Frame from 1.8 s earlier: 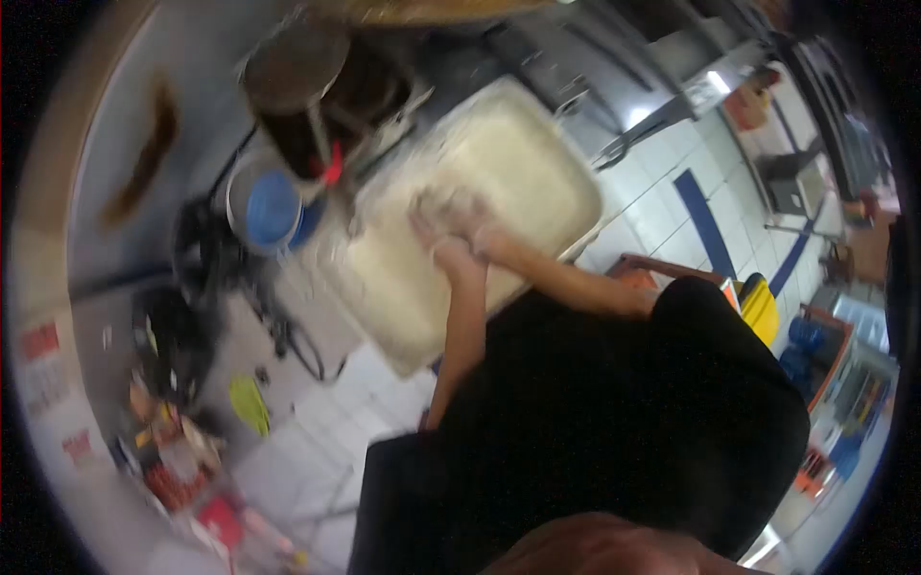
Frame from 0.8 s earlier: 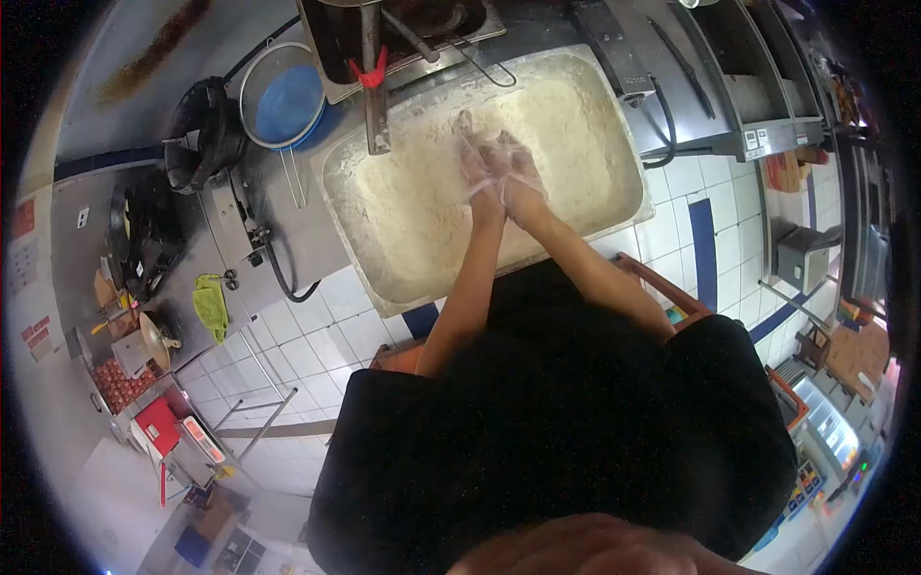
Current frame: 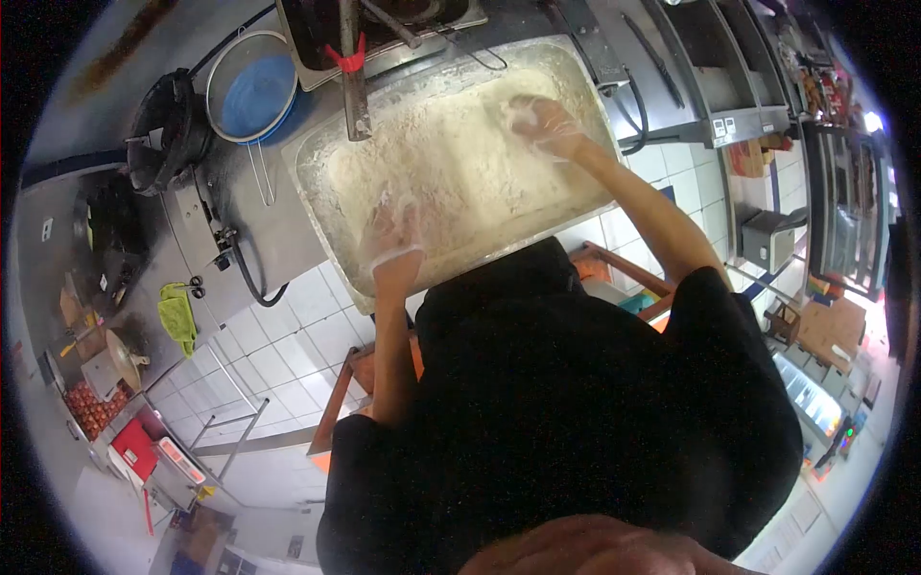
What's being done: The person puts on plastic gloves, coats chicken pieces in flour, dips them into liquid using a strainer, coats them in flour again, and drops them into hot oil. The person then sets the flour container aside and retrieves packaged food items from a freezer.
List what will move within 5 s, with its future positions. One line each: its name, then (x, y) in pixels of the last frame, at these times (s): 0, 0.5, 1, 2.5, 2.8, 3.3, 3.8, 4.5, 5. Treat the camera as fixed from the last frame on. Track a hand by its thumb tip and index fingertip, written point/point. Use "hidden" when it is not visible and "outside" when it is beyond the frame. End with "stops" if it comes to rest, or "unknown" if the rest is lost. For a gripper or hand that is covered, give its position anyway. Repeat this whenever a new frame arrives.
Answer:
handful of flour-coated chicken pieces: (524, 118) (631, 25) hidden hidden hidden hidden hidden hidden hidden
handful of flour-coated chicken pieces: hidden hidden hidden (439, 182) (480, 142) (480, 145) (471, 156) (424, 186) (462, 147)
left hand: (413, 205)/(392, 189) (409, 238)/(396, 226) (461, 217)/(451, 199) (437, 190)/(430, 181) (394, 170)/(382, 159) (414, 213)/(408, 211) (416, 204)/(410, 194) (439, 229)/(426, 224) (397, 201)/(393, 189)
right hand: (516, 129)/(506, 112) (610, 10)/outside outside (440, 173)/(434, 178) (476, 149)/(467, 133) (466, 163)/(471, 149) (462, 161)/(466, 148) (424, 190)/(419, 183) (452, 164)/(445, 148)

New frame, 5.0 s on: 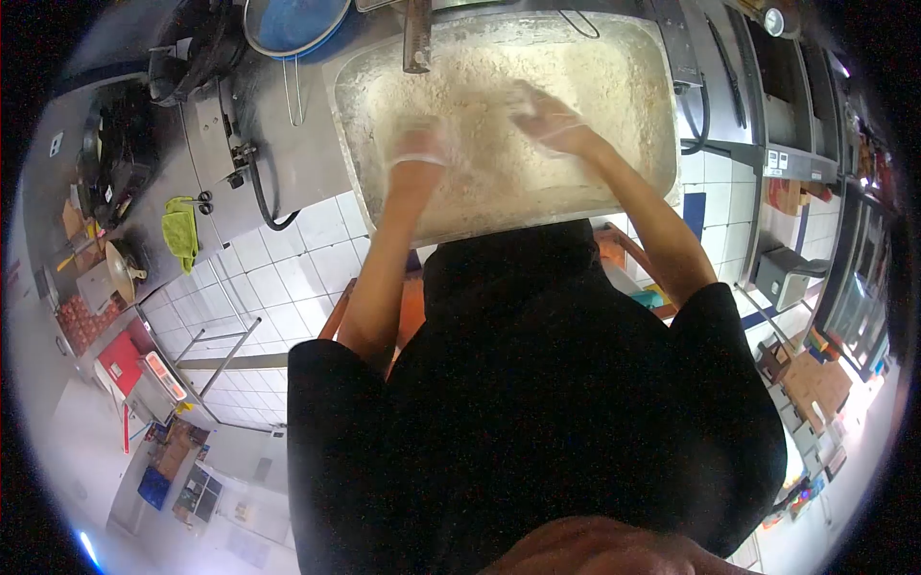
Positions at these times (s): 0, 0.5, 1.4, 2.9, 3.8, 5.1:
handful of flour-coated chicken pieces: (524, 103) (536, 99) (501, 120) (523, 148) (580, 114) (611, 115)
left hand: (440, 144)/(437, 130) (439, 120)/(430, 108) (499, 138)/(491, 129) (479, 149)/(462, 137) (542, 138)/(545, 113) (469, 164)/(460, 160)
right hand: (510, 119)/(504, 100) (526, 109)/(526, 101) (506, 136)/(501, 104) (518, 154)/(510, 139) (582, 128)/(580, 104) (614, 120)/(620, 114)

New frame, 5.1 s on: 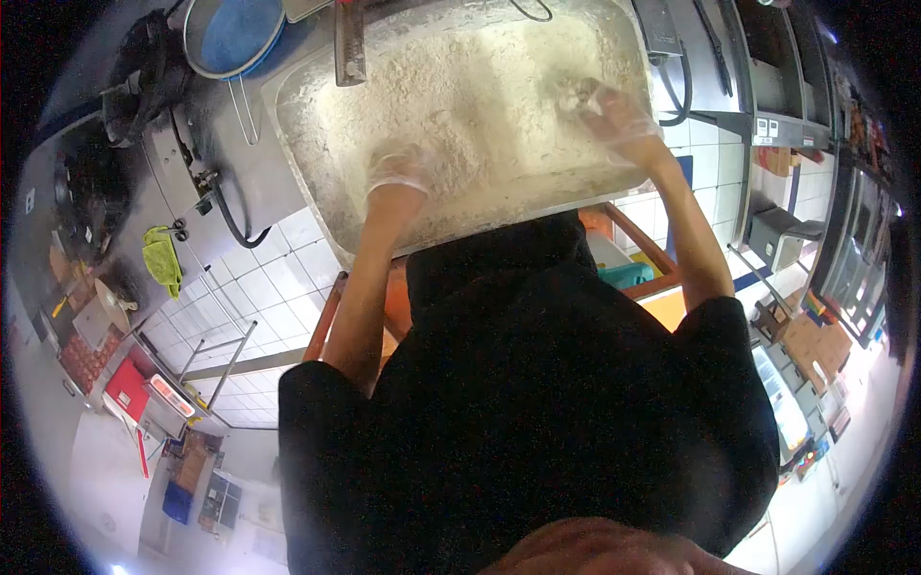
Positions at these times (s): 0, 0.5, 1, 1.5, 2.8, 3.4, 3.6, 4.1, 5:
left hand: (428, 166)/(419, 162) (447, 122)/(441, 102) (426, 133)/(423, 125) (399, 104)/(393, 95) (381, 177)/(373, 175) (376, 143)/(358, 121) (391, 124)/(378, 101) (414, 140)/(404, 125) (341, 162)/(311, 166)
right hand: (584, 103)/(590, 94) (591, 94)/(590, 65) unknown

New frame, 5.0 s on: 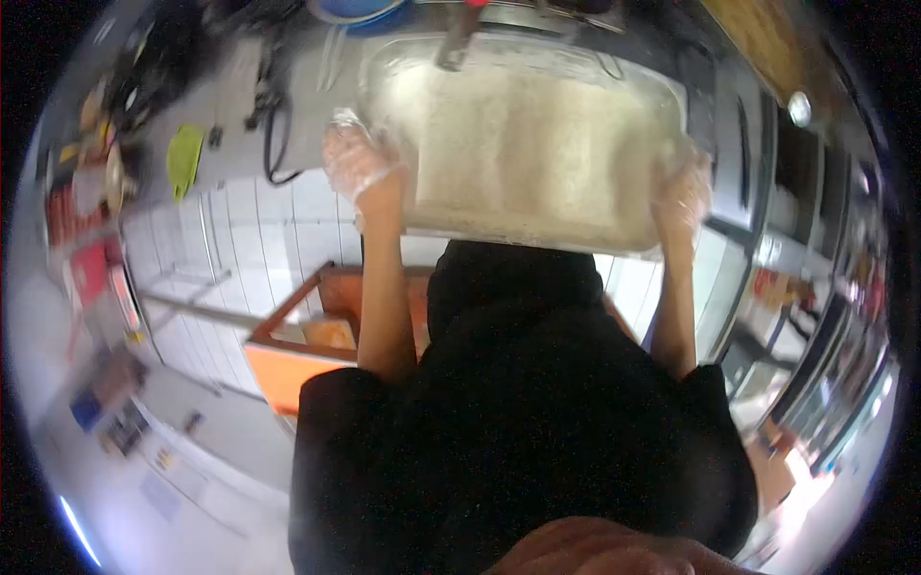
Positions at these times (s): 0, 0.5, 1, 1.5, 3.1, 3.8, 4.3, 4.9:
large metal tray of flour: (522, 147) (466, 202) (329, 353) (314, 380) hidden hidden hidden hidden
white chest freezer lid: hidden hidden hidden hidden (126, 428) (126, 416) (140, 449) (141, 444)
left hand: (401, 131)/(375, 124) (332, 291)/(320, 294) (349, 444)/(352, 443) (354, 429)/(355, 431) (150, 412)/(152, 413) (127, 398)/(129, 399) (139, 431)/(141, 433) (139, 416)/(141, 417)
right hand: (654, 160)/(670, 152) (601, 184)/(608, 180) (267, 320)/(264, 313) (235, 393)/(236, 391) (121, 365)/(122, 365) (113, 354)/(113, 354) (120, 399)/(120, 398) (140, 417)/(142, 418)

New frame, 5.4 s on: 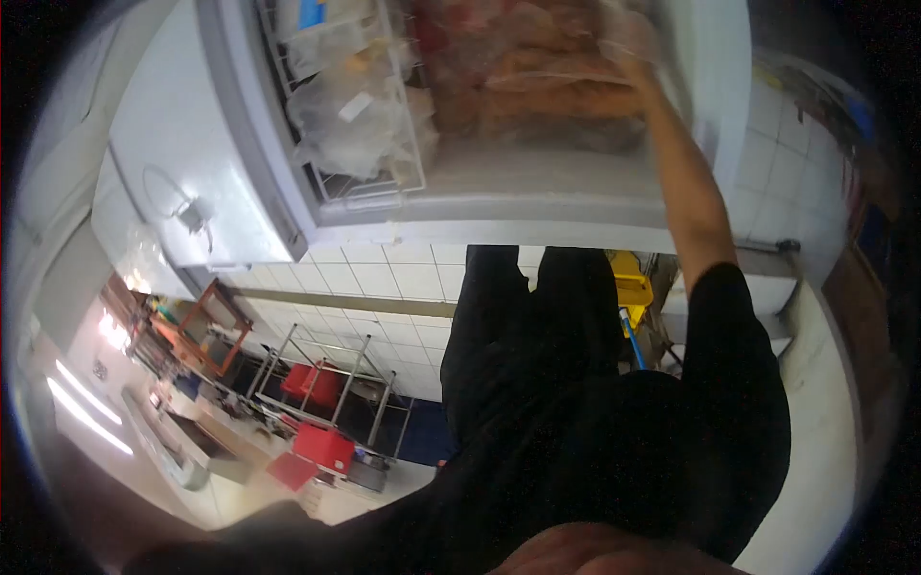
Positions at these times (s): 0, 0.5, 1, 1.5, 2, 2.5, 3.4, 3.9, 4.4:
clear bag of brown sausages with red and white label: (604, 22) (366, 76) (197, 197) (175, 191) stops
translucent plastic bag with small white sticker: (350, 118) (350, 118) (350, 118) (330, 129) (362, 193) (361, 199) (365, 184) (360, 155) (360, 155)
clear bag of yellow nuggets: hidden hidden hidden hidden (306, 145) (342, 132) (272, 117) (196, 243) (213, 246)

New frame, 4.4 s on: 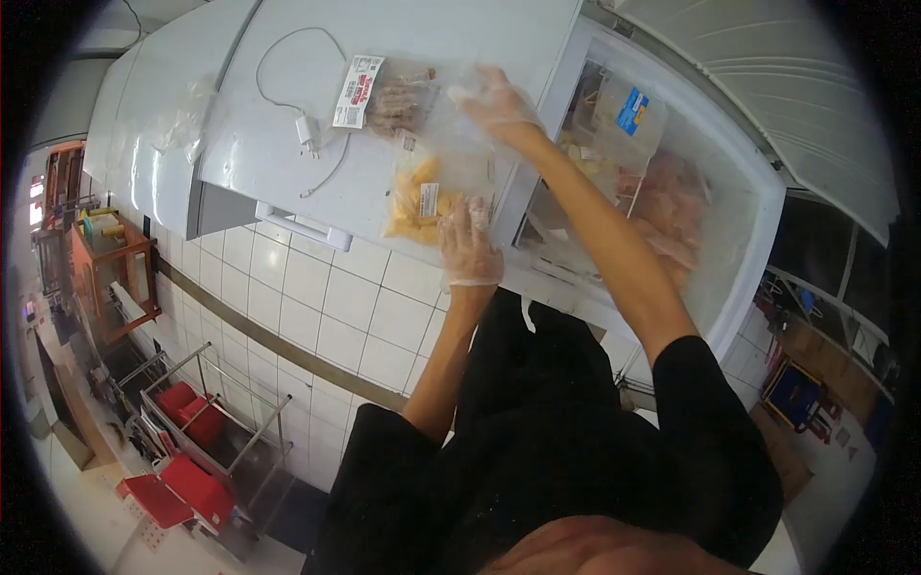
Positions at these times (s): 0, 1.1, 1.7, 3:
clear bag of brown sausages with red and white label: (389, 95) (389, 95) (435, 87) (435, 154)
clear bag of yellow nuggets: (432, 196) (437, 195) (439, 174) (410, 216)
left hand: (491, 237)/(473, 195) (499, 218)/(490, 181) (479, 135)/(456, 107) (403, 173)/(391, 150)
right hand: (451, 103)/(473, 83) (648, 145)/(644, 143) (641, 146)/(649, 142) (692, 60)/(691, 22)

